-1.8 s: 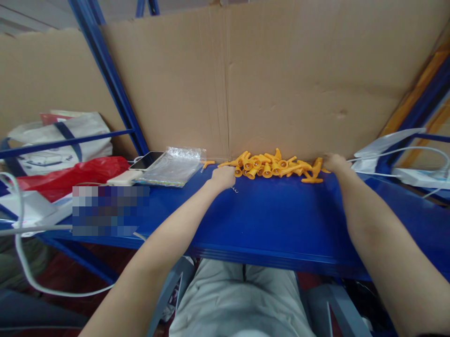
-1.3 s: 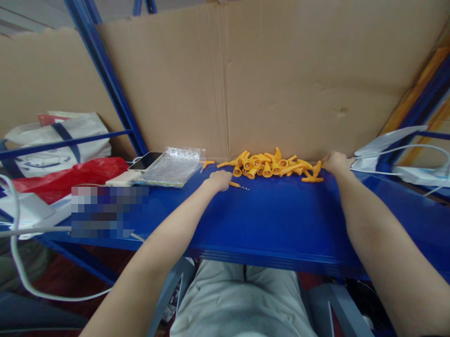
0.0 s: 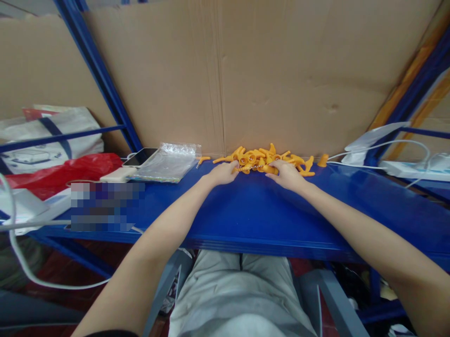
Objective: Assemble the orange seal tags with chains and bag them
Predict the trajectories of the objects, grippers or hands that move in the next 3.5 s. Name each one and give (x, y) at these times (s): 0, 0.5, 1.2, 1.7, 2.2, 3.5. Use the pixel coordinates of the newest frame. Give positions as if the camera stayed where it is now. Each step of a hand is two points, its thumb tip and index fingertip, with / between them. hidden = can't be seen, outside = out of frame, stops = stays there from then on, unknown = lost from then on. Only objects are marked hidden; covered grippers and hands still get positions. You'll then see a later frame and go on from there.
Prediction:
left hand: (236, 171)/(237, 169) (237, 170)/(239, 166) (241, 167)/(242, 161) (246, 167)/(241, 161) stops
right hand: (266, 173)/(265, 169) (267, 169)/(262, 164) (266, 171)/(261, 158) (267, 162)/(267, 162) (266, 165)/(271, 163) (265, 169)/(268, 160)

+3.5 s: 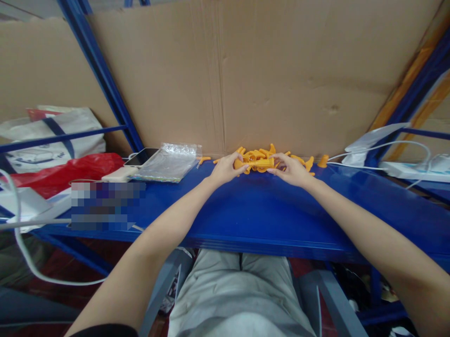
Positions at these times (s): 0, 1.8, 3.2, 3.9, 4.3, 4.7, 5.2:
right hand: (265, 169)/(268, 160) (271, 159)/(276, 169) (272, 154)/(275, 166) (271, 158)/(276, 166) (268, 157)/(273, 169) (270, 154)/(279, 167) (269, 158)/(274, 166)

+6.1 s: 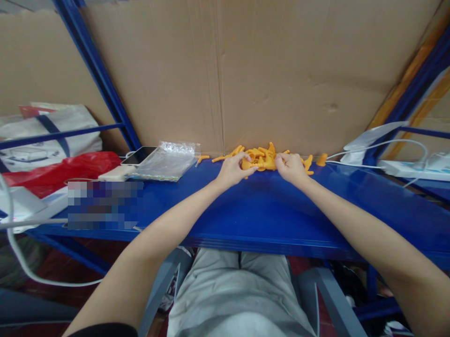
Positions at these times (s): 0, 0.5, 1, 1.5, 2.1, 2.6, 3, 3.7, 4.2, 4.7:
orange T-handle with metal spiral: (247, 166) (247, 165) (251, 177) (249, 181) (249, 178) (272, 146) hidden hidden hidden hidden
orange plastic sleeve: (270, 165) (270, 165) (269, 172) (271, 183) (269, 173) (292, 148) (291, 160) hidden hidden hidden
orange T-handle with metal spiral: (202, 158) (202, 158) (202, 158) (202, 158) (203, 167) (219, 170) stops
left hand: (256, 168)/(249, 164) (256, 168)/(249, 163) (220, 159)/(219, 155) (209, 167)/(206, 167) (225, 171)/(223, 175) (240, 179)/(236, 182) stops
right hand: (274, 156)/(282, 167) (274, 157)/(281, 167) (270, 162)/(274, 172) (264, 181)/(274, 186) (271, 179)/(272, 175) (284, 147)/(290, 148) (286, 159)/(290, 157) (288, 163)/(284, 159) (308, 146)/(306, 142) (322, 161)/(326, 157)

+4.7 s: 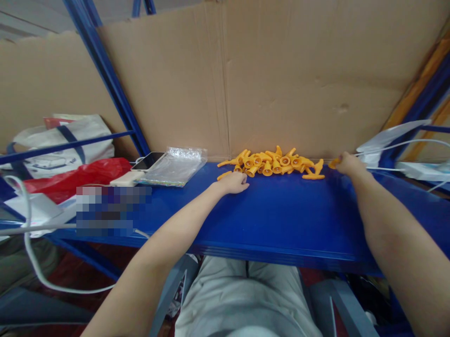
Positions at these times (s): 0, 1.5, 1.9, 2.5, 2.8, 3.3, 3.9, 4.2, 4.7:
orange T-handle with metal spiral: (225, 175) (226, 175) (226, 175) (229, 175) (237, 178) (235, 179) (247, 175) (247, 174) (250, 171)
orange plastic sleeve: (333, 164) (334, 171) (339, 164) (296, 162) (290, 182) (290, 181) (280, 173) (280, 173) (277, 170)
left hand: (246, 184)/(243, 186) (247, 184)/(243, 185) (247, 184)/(243, 186) (249, 180)/(250, 178) (235, 178)/(235, 175) (227, 181)/(231, 178) (241, 177)/(244, 173) (242, 175)/(244, 172) (249, 174)/(252, 169)
right hand: (333, 163)/(337, 159) (326, 173)/(333, 175) (333, 167)/(339, 163) (295, 166)/(293, 161) (289, 184)/(287, 181) (291, 188)/(291, 184) (282, 178)/(277, 170) (281, 178)/(276, 170) (276, 175)/(272, 166)

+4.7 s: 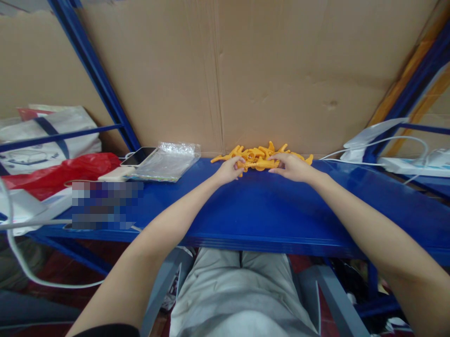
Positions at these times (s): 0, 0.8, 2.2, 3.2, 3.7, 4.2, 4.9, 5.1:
right hand: (268, 170)/(265, 161) (274, 167)/(267, 158) (269, 156)/(267, 159) (269, 166)/(266, 154) (267, 158)/(269, 167) (269, 168)/(266, 155) (270, 153)/(269, 171) (270, 168)/(265, 156)

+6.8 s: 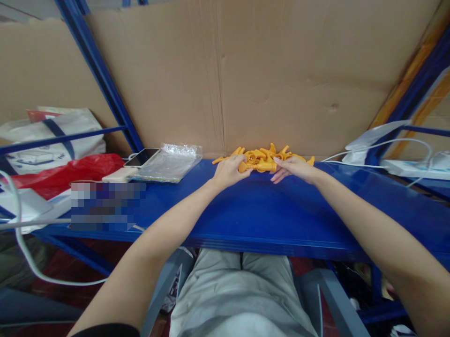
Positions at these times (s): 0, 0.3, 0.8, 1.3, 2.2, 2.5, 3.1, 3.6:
orange T-handle with metal spiral: (245, 167) (245, 166) (244, 166) (244, 167) (285, 138) (284, 151) hidden hidden
orange plastic sleeve: (266, 167) (266, 166) (266, 166) (265, 166) (299, 149) (299, 158) hidden hidden
left hand: (250, 169)/(245, 162) (250, 170)/(245, 162) (249, 170)/(245, 162) (249, 169)/(244, 162) (246, 168)/(246, 160) (246, 169)/(246, 166) (226, 169)/(222, 159) unknown
right hand: (269, 156)/(275, 173) (269, 156)/(273, 174) (269, 161)/(266, 166) (269, 170)/(264, 161) (297, 152)/(302, 148) (295, 156)/(299, 156) (284, 164)/(284, 152) (285, 168)/(283, 154)

